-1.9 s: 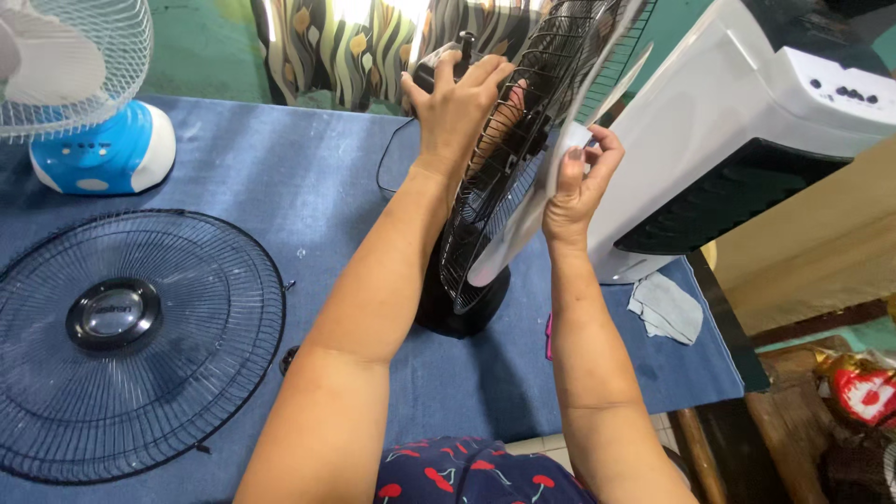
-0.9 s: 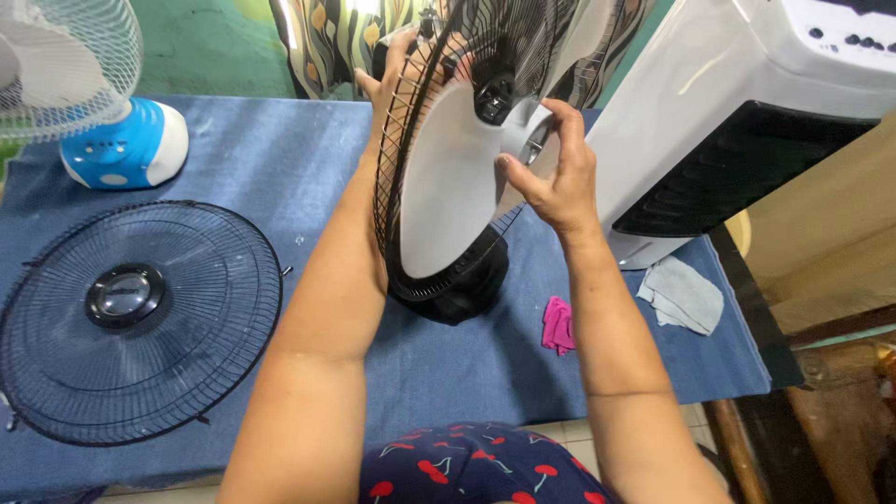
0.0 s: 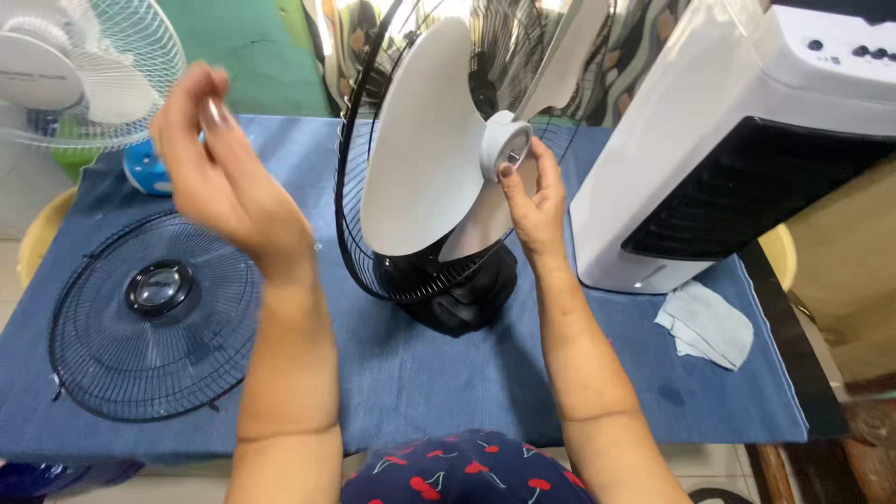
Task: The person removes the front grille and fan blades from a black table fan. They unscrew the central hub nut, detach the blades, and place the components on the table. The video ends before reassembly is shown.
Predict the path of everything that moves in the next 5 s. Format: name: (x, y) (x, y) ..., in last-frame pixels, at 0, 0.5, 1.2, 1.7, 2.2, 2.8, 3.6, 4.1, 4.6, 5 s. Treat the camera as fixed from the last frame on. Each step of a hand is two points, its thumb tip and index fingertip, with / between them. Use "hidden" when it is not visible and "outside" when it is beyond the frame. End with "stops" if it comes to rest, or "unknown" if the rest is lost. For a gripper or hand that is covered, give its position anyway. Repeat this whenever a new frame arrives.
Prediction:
white three-blade fan propeller: (504, 147) (512, 153) (525, 154) (527, 161) (530, 154) (532, 148) (525, 146) (528, 145) (532, 155) (535, 148)
black table fan: (448, 189) (448, 189) (448, 189) (448, 189) (448, 189) (457, 185) (447, 213) (450, 214) (469, 205) (468, 216)
left hand: (240, 102)/(235, 65) (500, 169)/(509, 126) (548, 176)/(499, 176) (554, 171)/(509, 161) (515, 157)/(508, 197) (514, 158)/(504, 167) (517, 166)/(514, 182) (520, 174)/(519, 168) (522, 153)/(497, 173) (529, 174)/(525, 164)
right hand: (502, 161)/(525, 129) (557, 175)/(566, 163) (544, 165)/(537, 159) (533, 179)/(539, 166) (548, 157)/(547, 150) (538, 165)/(551, 165) (539, 149)/(532, 170) (540, 143)/(543, 170) (532, 162)/(545, 167) (540, 148)/(539, 160)

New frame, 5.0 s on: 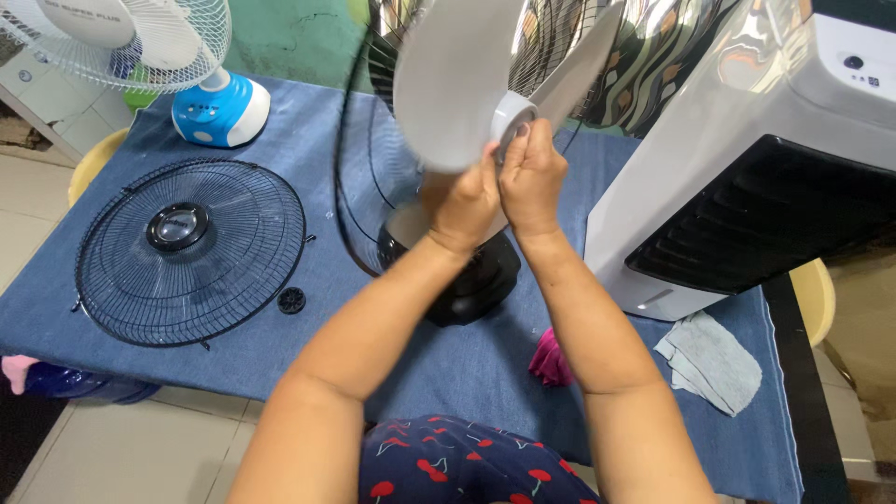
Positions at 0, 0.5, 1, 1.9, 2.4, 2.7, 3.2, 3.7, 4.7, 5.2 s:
white three-blade fan propeller: (512, 123) (508, 123) (511, 141) (504, 143) (509, 148) (513, 150) (513, 156) (523, 138) (500, 193) (467, 302)
left hand: (499, 147)/(498, 138) (507, 129)/(490, 141) (505, 156)/(481, 149) (537, 159)/(476, 134) (527, 154)/(478, 154) (530, 160)/(482, 155) (525, 160)/(481, 152) (507, 171)/(488, 154) (488, 224)/(484, 200) (444, 322)/(439, 301)
right hand: (520, 126)/(520, 139) (518, 115)/(522, 127) (537, 168)/(509, 161) (505, 158)/(479, 149) (536, 168)/(495, 150) (517, 171)/(491, 154) (521, 176)/(494, 165) (531, 149)/(507, 162) (549, 207)/(513, 186) (520, 315)/(488, 301)

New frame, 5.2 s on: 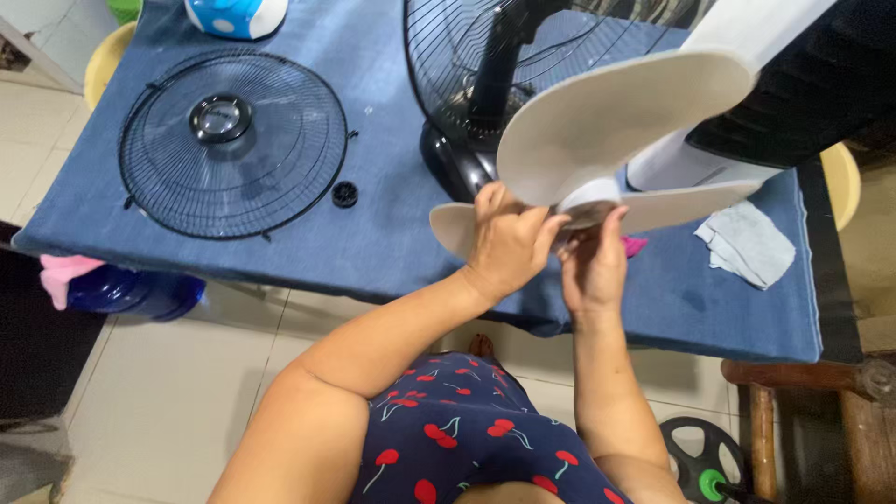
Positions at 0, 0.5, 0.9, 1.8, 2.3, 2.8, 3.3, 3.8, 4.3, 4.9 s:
white three-blade fan propeller: (585, 199) (462, 261) (430, 268) (365, 204) (364, 216) stops
black table fan: (494, 70) (494, 70) (494, 70) (494, 70) (486, 67) (493, 63) (501, 41) (518, 5) outside outside
left hand: (562, 220)/(556, 201) (450, 268)/(447, 253) (422, 273)/(416, 264) (349, 194)/(347, 193) (461, 194)/(431, 167) (468, 191)/(435, 143) (460, 172)/(439, 132) (500, 68)/(502, 49) outside outside
right hand: (627, 211)/(586, 203) (491, 262)/(465, 261) (451, 270)/(435, 276) (417, 212)/(409, 214) (487, 186)/(535, 176) (484, 184)/(543, 171) (499, 187)/(535, 168) (527, 18)/outside outside outside

